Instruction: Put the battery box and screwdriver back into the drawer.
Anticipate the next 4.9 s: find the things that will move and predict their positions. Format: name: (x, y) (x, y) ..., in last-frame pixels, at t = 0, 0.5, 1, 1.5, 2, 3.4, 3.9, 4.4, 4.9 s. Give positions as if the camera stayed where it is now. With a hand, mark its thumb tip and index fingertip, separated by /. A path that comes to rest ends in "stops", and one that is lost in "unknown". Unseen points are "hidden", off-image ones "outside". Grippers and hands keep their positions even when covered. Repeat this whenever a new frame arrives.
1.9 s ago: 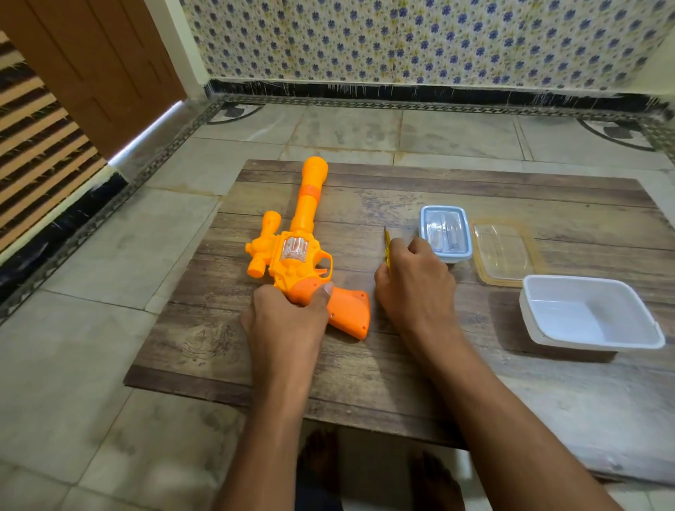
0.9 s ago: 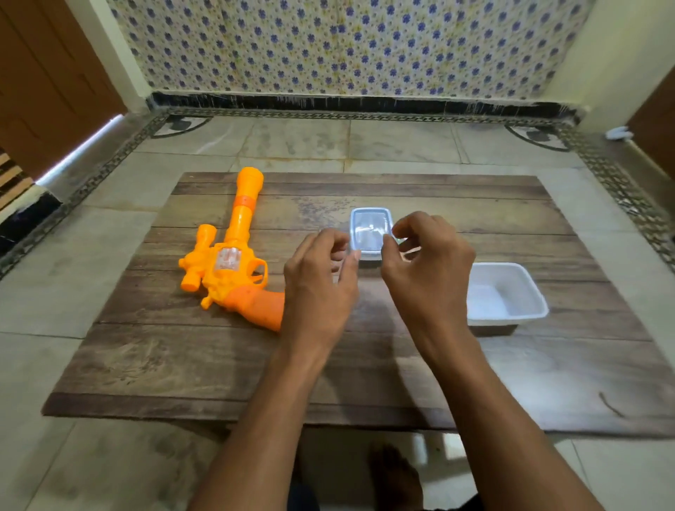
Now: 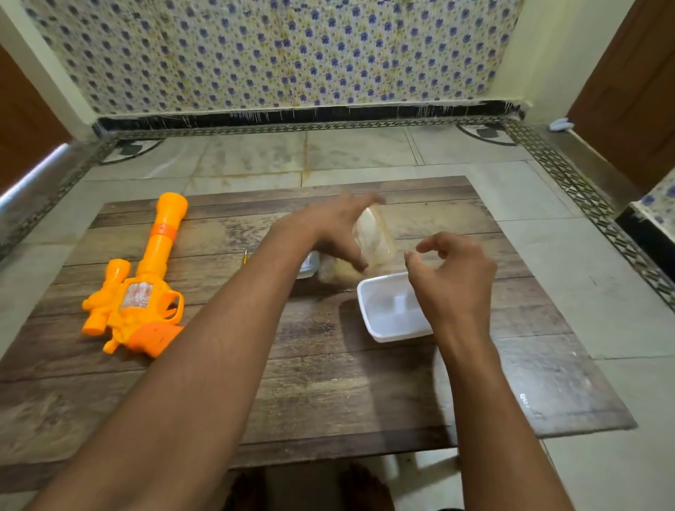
yellow screwdriver: (246, 258) (246, 258) (246, 258) (246, 258) (246, 258) (246, 258) (246, 258) (247, 247) (248, 234)
clear yellow-rimmed lid: (368, 242) (381, 232) (398, 265) (409, 292) (404, 301) (393, 297) (386, 298) (383, 300) (365, 265)
white plastic container: (400, 307) (400, 307) (400, 307) (400, 307) (400, 307) (392, 308) (385, 307) (381, 308) (362, 274)
left hand: (369, 274)/(383, 198) (396, 241)/(381, 211) (427, 301)/(382, 236) (410, 327)/(383, 260) (399, 344)/(374, 267) (373, 319)/(365, 261) (357, 312)/(353, 273) (253, 280)/(240, 258) (256, 257)/(257, 249)
right hand: (411, 247)/(416, 244) (405, 257)/(396, 229) (436, 271)/(430, 269) (409, 323)/(415, 281) (415, 354)/(414, 285) (397, 314)/(405, 260) (383, 302)/(418, 281) (385, 290)/(418, 294) (388, 248)/(398, 274)

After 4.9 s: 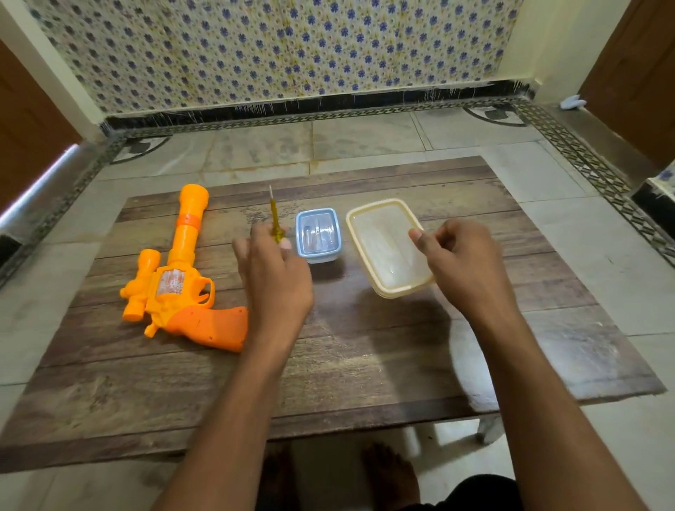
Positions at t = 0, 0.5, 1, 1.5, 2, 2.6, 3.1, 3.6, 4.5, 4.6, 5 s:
small blue-lidded battery box: (317, 234) (315, 233) (312, 233) (314, 234) (334, 220) outside hidden hidden hidden hidden hidden
clear yellow-rimmed lid: (389, 245) (311, 246) (272, 246) (271, 246) (267, 241) outside hidden hidden hidden hidden hidden
white plastic container: (388, 253) (309, 252) (268, 251) (268, 251) (264, 244) outside hidden hidden hidden hidden hidden
left hand: (285, 240)/(285, 233) (273, 221)/(286, 242) (227, 224)/(240, 239) (228, 223)/(242, 241) (223, 210)/(236, 236) outside unknown
right hand: (414, 226)/(423, 252) (332, 227)/(346, 253) (324, 227)/(340, 244) (324, 232)/(339, 249) (350, 215)/(344, 207) outside unknown

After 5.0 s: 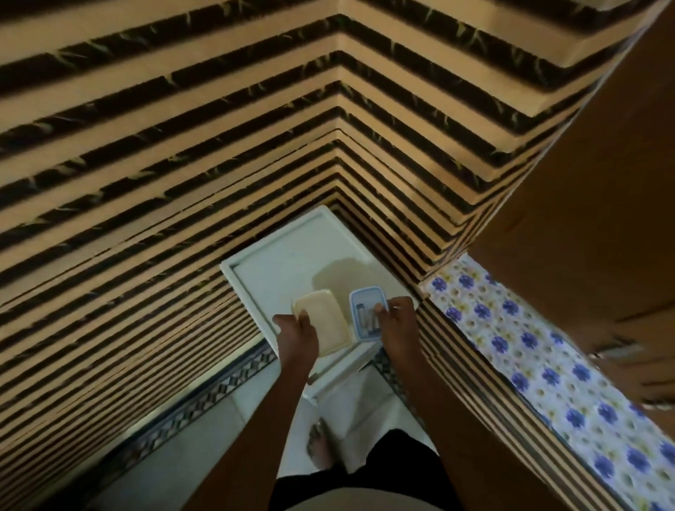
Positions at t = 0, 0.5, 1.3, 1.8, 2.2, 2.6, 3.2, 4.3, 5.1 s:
yellow screwdriver: hidden (305, 303) (304, 320) (303, 330) stops
small blue-lidded battery box: (369, 313) (359, 288) (361, 285) (362, 283) (362, 283) (362, 283) (362, 283) (362, 283) (389, 291)
clear yellow-rimmed lid: (322, 322) (335, 306) (334, 305) (334, 305) (334, 305) (334, 305) (334, 305) (334, 305) (345, 313)
white plastic container: (322, 326) (335, 309) (334, 307) (334, 307) (334, 307) (334, 307) (334, 307) (334, 307) (345, 315)
white ribbed drawer flap with orange handle: (361, 353) (361, 353) (361, 353) (361, 353) (361, 353) (361, 353) (379, 377) (364, 355) (366, 354)
left hand: (302, 312)/(294, 322) (316, 298)/(307, 312) (298, 324)/(294, 322) (301, 343)/(289, 335) (307, 357)/(290, 335) (306, 359)/(290, 335) (310, 367)/(291, 343) (304, 355)/(296, 341) (320, 314)/(323, 324)
right hand: (377, 307)/(386, 310) (369, 281)/(374, 280) (368, 280)/(375, 280) (399, 326)/(401, 325) (378, 387)/(370, 362) (366, 390)/(354, 361) (415, 453)/(408, 427) (374, 345)/(383, 338) (404, 297)/(407, 300)

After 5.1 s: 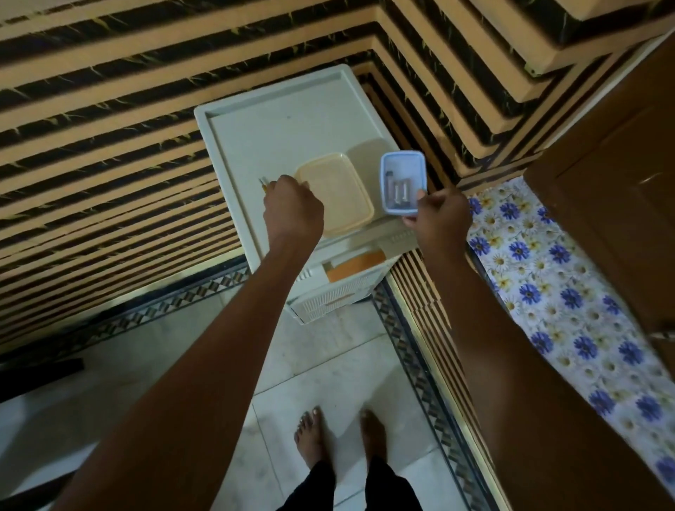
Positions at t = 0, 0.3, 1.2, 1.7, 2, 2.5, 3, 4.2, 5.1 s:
yellow screwdriver: (265, 184) (265, 184) (265, 184) (265, 184) (265, 184) (265, 184) (302, 220) hidden (302, 299)
small blue-lidded battery box: (403, 182) (435, 257) (374, 257) (375, 255) (386, 263) (386, 263) (386, 263) hidden hidden
clear yellow-rimmed lid: (334, 195) (376, 280) hidden hidden (346, 279) hidden hidden hidden hidden
white plastic container: (334, 199) (375, 283) hidden hidden (346, 283) hidden hidden hidden hidden
left hand: (298, 183)/(301, 200) (342, 265)/(341, 263) unknown
right hand: (421, 195)/(425, 202) (457, 271)/(458, 274) (379, 263)/(382, 260) (380, 260)/(386, 265) (388, 283)/(391, 278) (332, 245)/(328, 241) (319, 239)/(319, 234) (319, 290)/(319, 289) (359, 286)/(362, 260)

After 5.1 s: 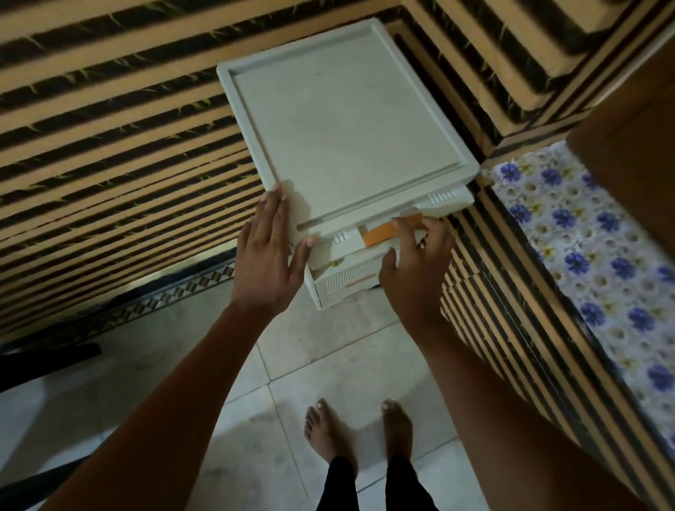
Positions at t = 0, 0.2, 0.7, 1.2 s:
white ribbed drawer flap with orange handle: (390, 225) (383, 227) (411, 272) (382, 255)
right hand: (398, 250)/(402, 221) (399, 254)/(392, 222) (445, 343)/(440, 309) (397, 326)/(399, 296)

